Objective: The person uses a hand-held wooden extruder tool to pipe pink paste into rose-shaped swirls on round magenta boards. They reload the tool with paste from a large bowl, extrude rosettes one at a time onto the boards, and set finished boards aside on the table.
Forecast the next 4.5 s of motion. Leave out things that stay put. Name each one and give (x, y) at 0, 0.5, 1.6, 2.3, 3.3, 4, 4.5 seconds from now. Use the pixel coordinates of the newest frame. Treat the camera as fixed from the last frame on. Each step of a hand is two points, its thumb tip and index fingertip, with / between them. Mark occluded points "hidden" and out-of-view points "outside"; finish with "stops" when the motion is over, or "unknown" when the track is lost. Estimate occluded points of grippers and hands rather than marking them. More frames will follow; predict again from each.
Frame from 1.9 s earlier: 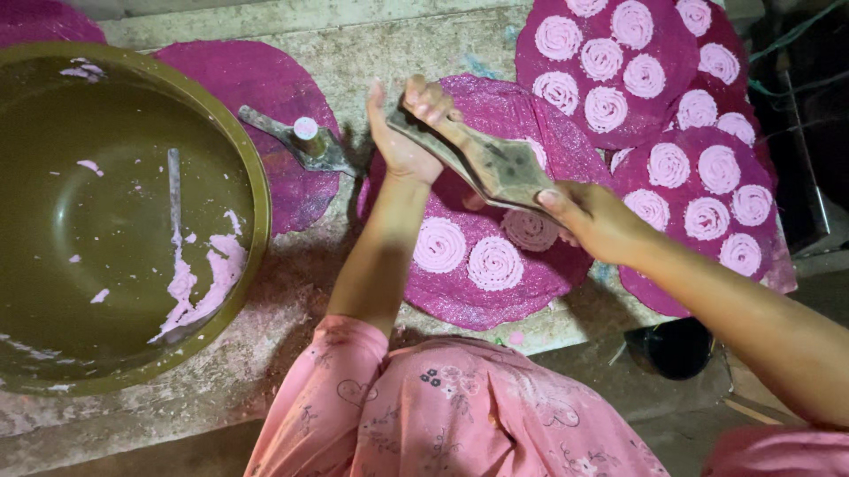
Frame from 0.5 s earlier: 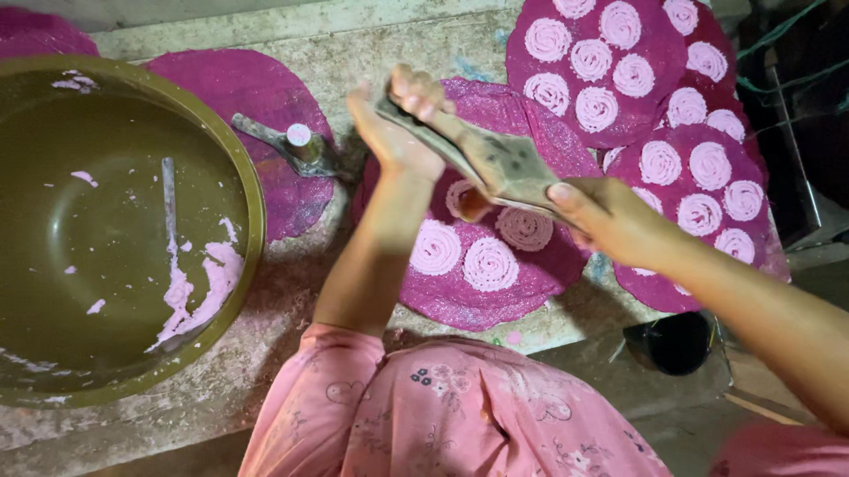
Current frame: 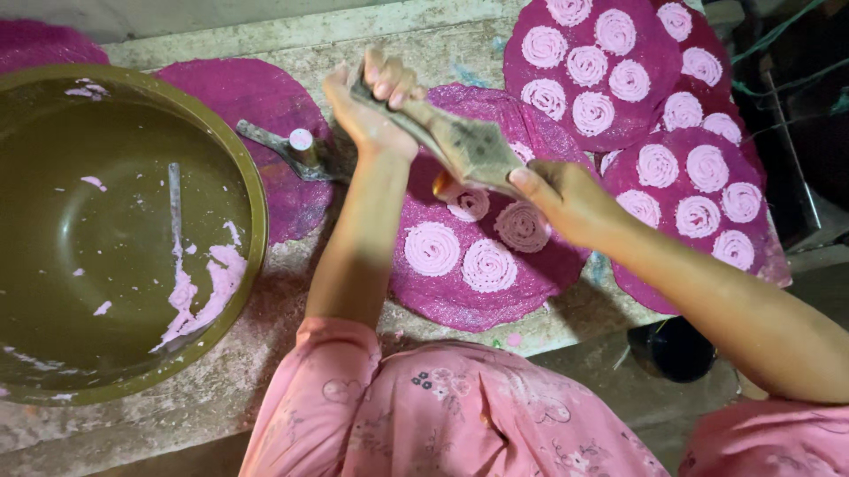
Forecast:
wooden extruder press: (467, 148) (535, 161) (686, 222) outside outside outside outside
thin metal spatula: (175, 219) (175, 219) (175, 219) (175, 219) (175, 219) (275, 280) (269, 306)
left hand: (338, 50)/(371, 73) (400, 51)/(454, 76) (179, 264)/(186, 232) outside (28, 318)/(24, 312) (17, 318)/outside (14, 318)/outside
right hand: (522, 173)/(528, 199) (592, 190)/(596, 228) (677, 270)/(639, 277) outside/(180, 466) (50, 252)/(41, 243) (257, 312)/(269, 297) (249, 329)/(260, 325)

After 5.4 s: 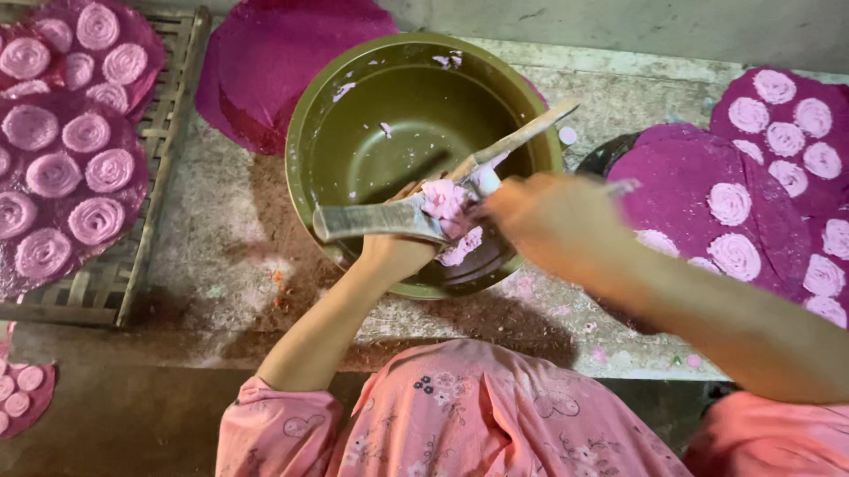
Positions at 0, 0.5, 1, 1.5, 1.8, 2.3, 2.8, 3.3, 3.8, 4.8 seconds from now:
wooden extruder press: (444, 201) (419, 164) (431, 156) (457, 195) (413, 191) (415, 189) (388, 161) (401, 144) (329, 106) (565, 324)
thin metal spatula: (488, 207) (447, 173) (479, 227) (525, 203) (514, 214) (491, 214) (502, 195) (476, 188) (472, 231) (415, 163)
left hand: (449, 237)/(447, 198) (423, 188)/(415, 161) (434, 183)/(422, 146) (456, 228)/(450, 170) (426, 215)/(431, 192) (437, 209)/(436, 167) (410, 182)/(413, 157) (412, 174)/(408, 147) (363, 151)/(359, 139) (544, 348)/(557, 314)
right hand: (511, 219)/(510, 213) (502, 225)/(489, 185) (494, 234)/(488, 205) (524, 237)/(523, 227) (551, 231)/(546, 217) (528, 235)/(520, 211) (531, 221)/(524, 194) (502, 233)/(493, 203) (502, 246)/(493, 231) (690, 376)/(693, 327)

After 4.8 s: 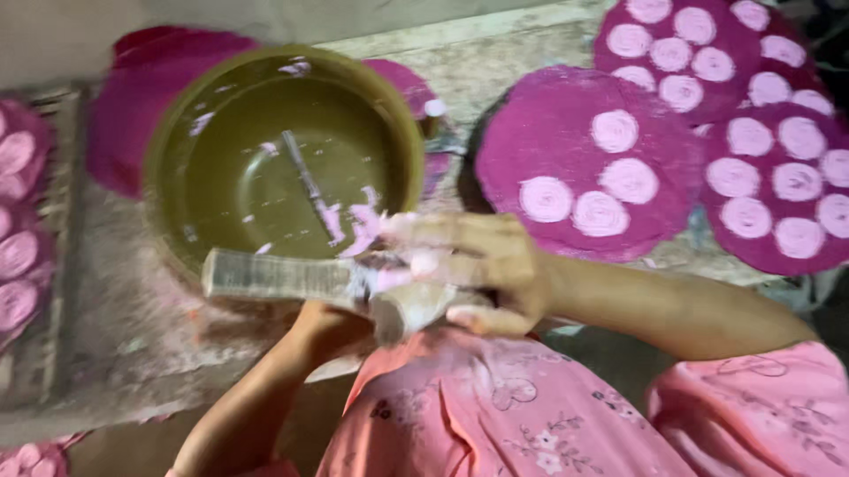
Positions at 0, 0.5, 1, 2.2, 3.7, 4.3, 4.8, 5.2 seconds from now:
wooden extruder press: (378, 289) (620, 186) (691, 144) (645, 80) (618, 108) (676, 91) (715, 44) (639, 116)
left hand: (409, 319)/(415, 282) (636, 224)/(632, 189) (585, 83)/(625, 39) (526, 27)/(544, 25) (504, 42)/(526, 39) (603, 42)/(624, 52) (637, 91)/(638, 89) (624, 119)/(620, 89)
right hand: (454, 308)/(414, 260) (731, 208)/(632, 193) (753, 164)/(699, 210) (702, 90)/(696, 145) (674, 120)/(674, 175) (748, 104)/(718, 149) (772, 71)/(716, 112) (741, 119)/(662, 161)

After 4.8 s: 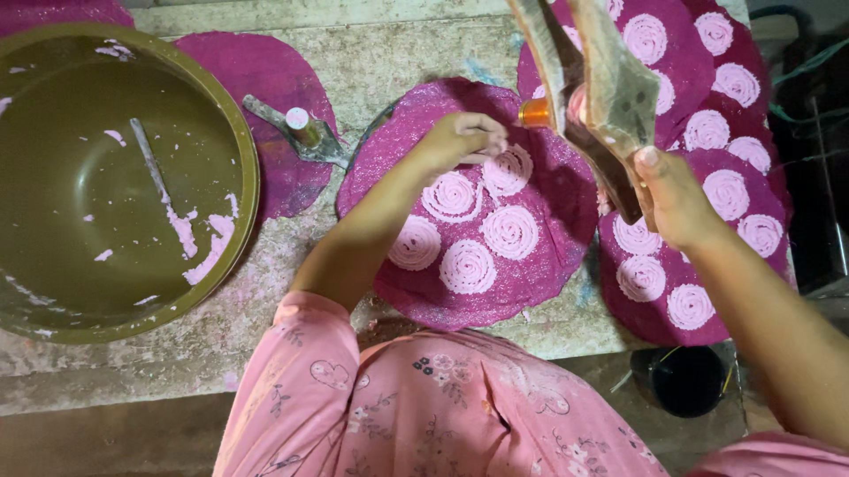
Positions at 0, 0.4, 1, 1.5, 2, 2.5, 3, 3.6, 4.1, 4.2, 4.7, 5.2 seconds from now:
wooden extruder press: (604, 99) (498, 178) (245, 276) (237, 274) (240, 276) (243, 272) (176, 313) outside outside outside (425, 275) (606, 283)
left hand: (514, 139)/(520, 135) (480, 180)/(477, 145) (272, 223)/(268, 213) (274, 226)/(268, 215) (285, 226)/(277, 214) (291, 227)/(282, 213) (208, 263)/(194, 250) (25, 347)/(1, 338) (10, 315)/outside (26, 308)/(13, 281) (339, 228)/(331, 166) (355, 228)/(343, 199)
right hand: (648, 152)/(602, 177) (595, 209)/(530, 225) (487, 203)/(497, 191) (471, 193)/(478, 178) (491, 209)/(494, 203) (482, 175)/(475, 163) (420, 119)/(400, 114) (142, 262)/(131, 252) (90, 283)/(114, 262) (44, 260)/(48, 241) (402, 385)/(407, 330) (535, 367)/(546, 317)

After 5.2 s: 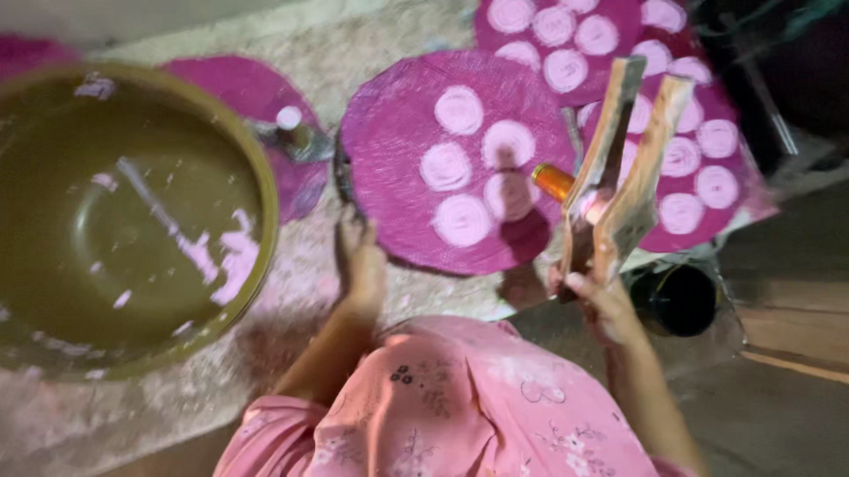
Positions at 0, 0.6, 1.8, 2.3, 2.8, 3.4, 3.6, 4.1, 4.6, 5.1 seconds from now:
wooden extruder press: (613, 192) (451, 192) (404, 156) (419, 141) (451, 148) (398, 130) (379, 137) (383, 135) (477, 154) (552, 189)
left hand: (370, 208)/(350, 185) (288, 113)/(347, 109) (249, 86)/(296, 95) (263, 77)/(308, 85) (298, 85)/(341, 94) (222, 41)/(276, 64) (203, 64)/(266, 55) (350, 179)/(334, 143) (392, 241)/(389, 216) (415, 230)/(402, 205)
right hand: (572, 282)/(565, 243) (516, 201)/(496, 247) (468, 168)/(491, 212) (475, 154)/(495, 195) (506, 158)/(527, 203) (456, 143)/(459, 165) (433, 150)/(429, 165) (425, 150)/(434, 184) (524, 209)/(479, 213) (584, 248)/(532, 243)

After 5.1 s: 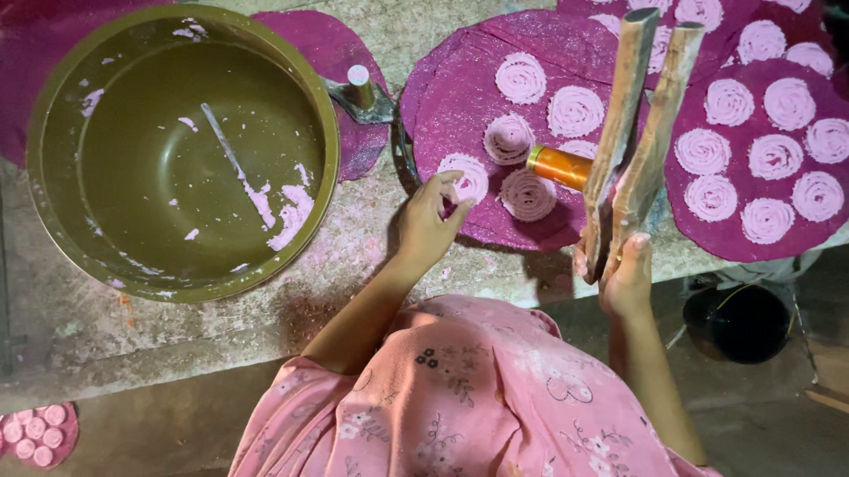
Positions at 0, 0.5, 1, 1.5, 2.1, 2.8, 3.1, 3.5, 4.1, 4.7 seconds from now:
wooden extruder press: (624, 172) (665, 172) (571, 152) (251, 336) (197, 378) (188, 201) (141, 213) (121, 196) (77, 215) (108, 244)
thin metal spatula: (227, 150) (227, 150) (227, 150) (227, 150) (227, 150) (227, 150) (227, 150) (227, 150) (227, 150) (314, 165)
left hand: (469, 201)/(459, 173) (282, 184)/(272, 169) (279, 199)/(284, 189) (265, 333)/(267, 292) (175, 328)/(195, 302) (207, 257)/(206, 236) (162, 248)/(149, 229) (155, 218)/(127, 192) (106, 212)/(62, 188) (136, 232)/(87, 210)
right hand: (651, 239)/(591, 229) (685, 242)/(620, 232) (597, 234)/(547, 226) (337, 366)/(355, 311) (199, 441)/(256, 404) (188, 222)/(113, 173) (240, 207)/(169, 193) (219, 239)/(146, 216) (176, 167)/(149, 159) (288, 168)/(298, 165)

